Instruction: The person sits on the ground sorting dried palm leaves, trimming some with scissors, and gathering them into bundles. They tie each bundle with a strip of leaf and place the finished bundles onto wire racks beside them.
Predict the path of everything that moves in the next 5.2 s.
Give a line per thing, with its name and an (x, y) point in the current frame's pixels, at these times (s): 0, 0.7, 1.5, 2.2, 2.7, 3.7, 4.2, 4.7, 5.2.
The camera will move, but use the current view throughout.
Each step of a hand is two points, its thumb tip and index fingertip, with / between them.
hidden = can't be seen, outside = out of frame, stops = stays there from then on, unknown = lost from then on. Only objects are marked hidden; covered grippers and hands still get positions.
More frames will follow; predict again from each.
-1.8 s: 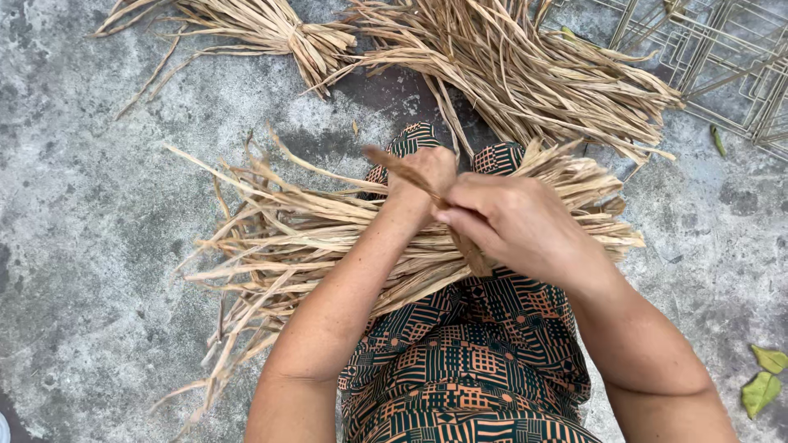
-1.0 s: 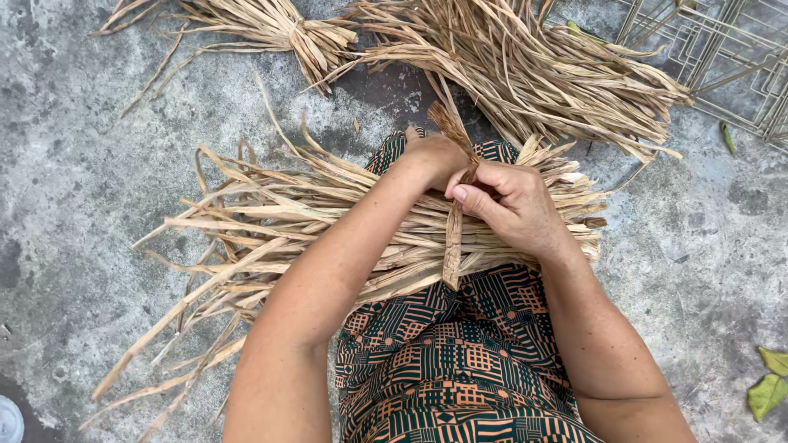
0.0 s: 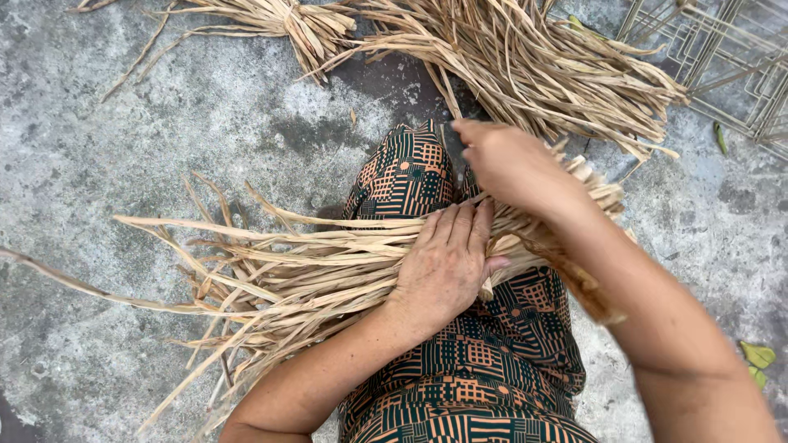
large bundle of dried palm leaves: (388, 258) (381, 258) (391, 219) (377, 195) (375, 207) (295, 234) (286, 232) (309, 221) (303, 228)
brown leaf tying strip: (529, 228) (469, 220) (455, 198) (471, 182) (476, 196) (260, 197) (321, 182) (363, 159) (360, 166)
left hand: (507, 262)/(481, 200) (490, 244)/(488, 219) (456, 171)/(465, 151) (477, 177)/(448, 115) (463, 211)/(459, 183) (294, 207)/(287, 213) (335, 196)/(320, 206) (369, 168)/(361, 175) (365, 176)/(354, 185)
right hand: (473, 154)/(458, 132) (441, 155)/(442, 150) (460, 191)/(444, 134) (468, 171)/(457, 176) (468, 187)/(459, 180) (472, 28)/(475, 21) (429, 185)/(433, 168) (433, 185)/(439, 175) (608, 53)/(624, 19)

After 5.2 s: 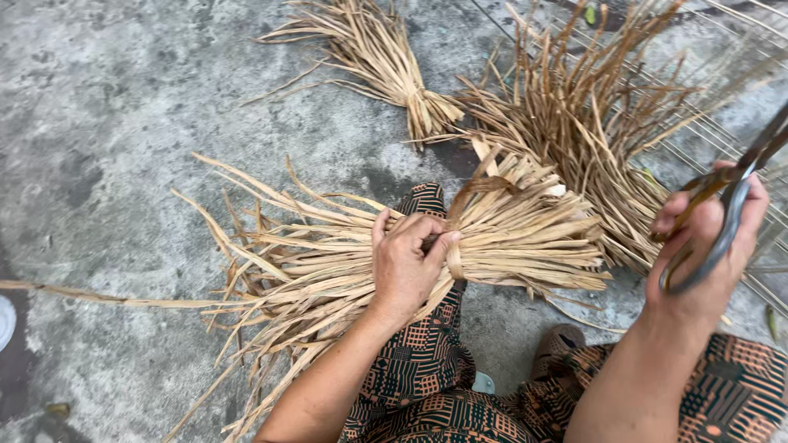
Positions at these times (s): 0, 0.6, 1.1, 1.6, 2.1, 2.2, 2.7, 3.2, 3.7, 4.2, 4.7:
large bundle of dried palm leaves: (388, 258) (397, 261) (400, 263) (401, 265) (431, 255) (444, 255) (461, 257) stops
brown leaf tying strip: (456, 225) (468, 232) (470, 234) (468, 229) (506, 242) (524, 251) (542, 257) (544, 263) (541, 271) (534, 276) (534, 276)
metal scissors: (736, 182) (531, 263) (665, 239) hidden hidden hidden hidden hidden hidden hidden hidden
left hand: (457, 235)/(444, 239) (468, 240)/(457, 238) (473, 240)/(463, 241) (473, 235)/(463, 235) (509, 241)/(499, 240) (527, 253)/(516, 252) (539, 263)/(534, 260) (542, 273)/(538, 260) (539, 272)/(546, 258) (540, 274)/(536, 250) (536, 262)/(533, 251)
right hand: (700, 209)/(716, 188) (522, 304)/(527, 257) (630, 275)/(633, 252) (502, 225)/(507, 219) (765, 320)/outside (634, 335)/(619, 314) (584, 279)/(572, 256) (549, 269)/(554, 285) (568, 287)/(593, 292) (522, 252)/(535, 244) (547, 271)/(569, 280)

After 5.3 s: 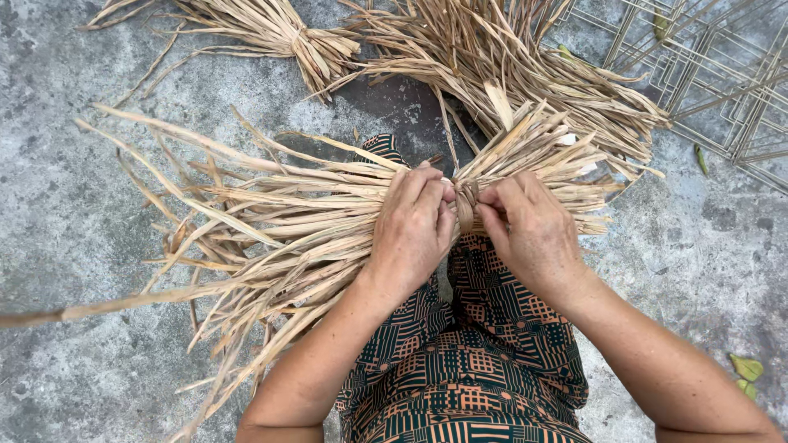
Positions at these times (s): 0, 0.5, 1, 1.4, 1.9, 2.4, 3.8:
left hand: (448, 206)/(448, 193) (437, 196)/(451, 191) (443, 198)/(462, 193) (458, 213)/(450, 193) (461, 211)/(451, 186) (450, 204)/(445, 177) (451, 198)/(444, 185)
right hand: (482, 208)/(489, 198) (472, 194)/(482, 190) (467, 198)/(479, 191) (467, 203)/(470, 196) (485, 203)/(490, 187) (468, 183)/(477, 182) (477, 187)/(476, 158)

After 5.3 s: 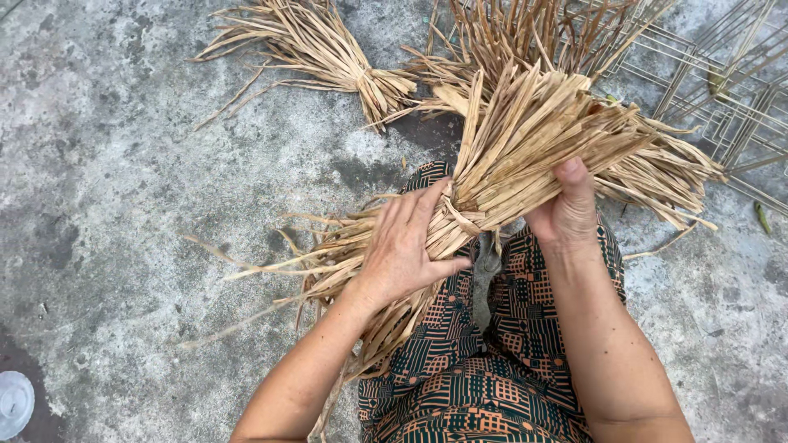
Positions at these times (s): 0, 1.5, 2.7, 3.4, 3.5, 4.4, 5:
large bundle of dried palm leaves: (419, 240) (343, 204) (265, 99) stops
brown leaf tying strip: (456, 212) (393, 189) (305, 105) stops
left hand: (465, 267)/(441, 174) (339, 237)/(325, 180) (407, 279)/(411, 273) (396, 283)/(395, 282) (394, 283)/(394, 283) (485, 85)/(495, 87) (547, 141)/(535, 152)
right hand: (568, 163)/(546, 118) (628, 153)/(607, 95) (552, 147)/(543, 131) (544, 148)/(535, 135) (549, 145)/(542, 132) (650, 276)/(636, 275) (613, 269)/(603, 272)

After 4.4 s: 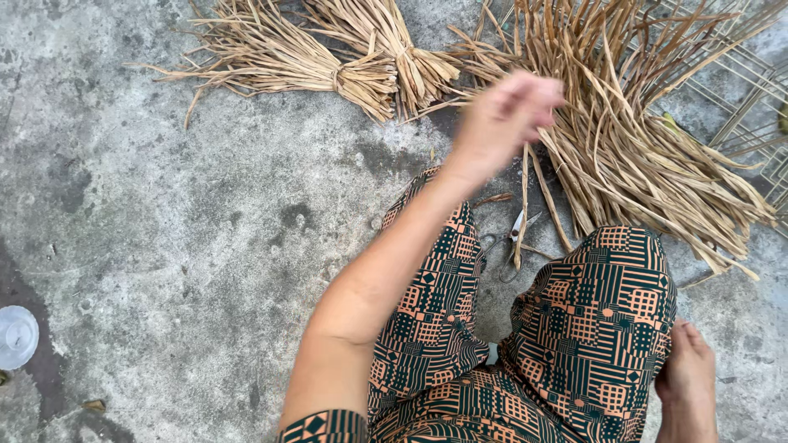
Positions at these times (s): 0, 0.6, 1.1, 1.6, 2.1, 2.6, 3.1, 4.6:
left hand: (547, 94)/(556, 97) (599, 162)/(581, 171) (595, 170)/(582, 174) (592, 171)/(580, 172) (591, 171)/(579, 172) (582, 169)/(574, 166) (570, 167)/(561, 172) (496, 190)/(493, 193)
right hand: (674, 316)/(659, 311) (636, 302)/(624, 303) (695, 312)/(682, 315) (680, 317)/(668, 331) (674, 316)/(670, 315) (659, 323)/(659, 315) (656, 324)/(658, 307) (631, 187)/(663, 171)

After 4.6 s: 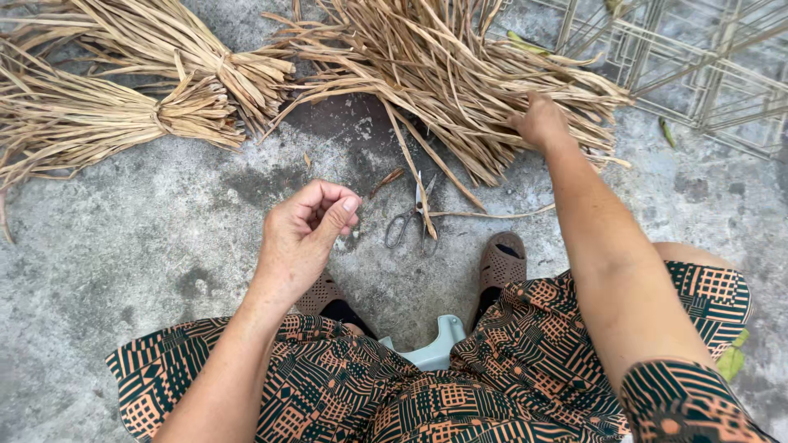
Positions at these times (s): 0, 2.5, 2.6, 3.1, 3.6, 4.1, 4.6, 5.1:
handful of dried palm leaves: hidden (689, 10) outside (311, 77) (284, 58) (225, 82) (229, 70) (224, 73)
left hand: (353, 203)/(355, 204) (433, 153)/(424, 130) (454, 169)/(434, 114) (373, 76)/(393, 92) (349, 65)/(350, 67) (285, 54)/(276, 45) (322, 72)/(291, 43) (317, 74)/(285, 43)
right hand: (503, 119)/(525, 91) outside (513, 35)/(522, 2) (380, 172)/(374, 38) (396, 174)/(387, 129) (490, 71)/(429, 72) (472, 68)/(408, 65) (460, 75)/(419, 75)

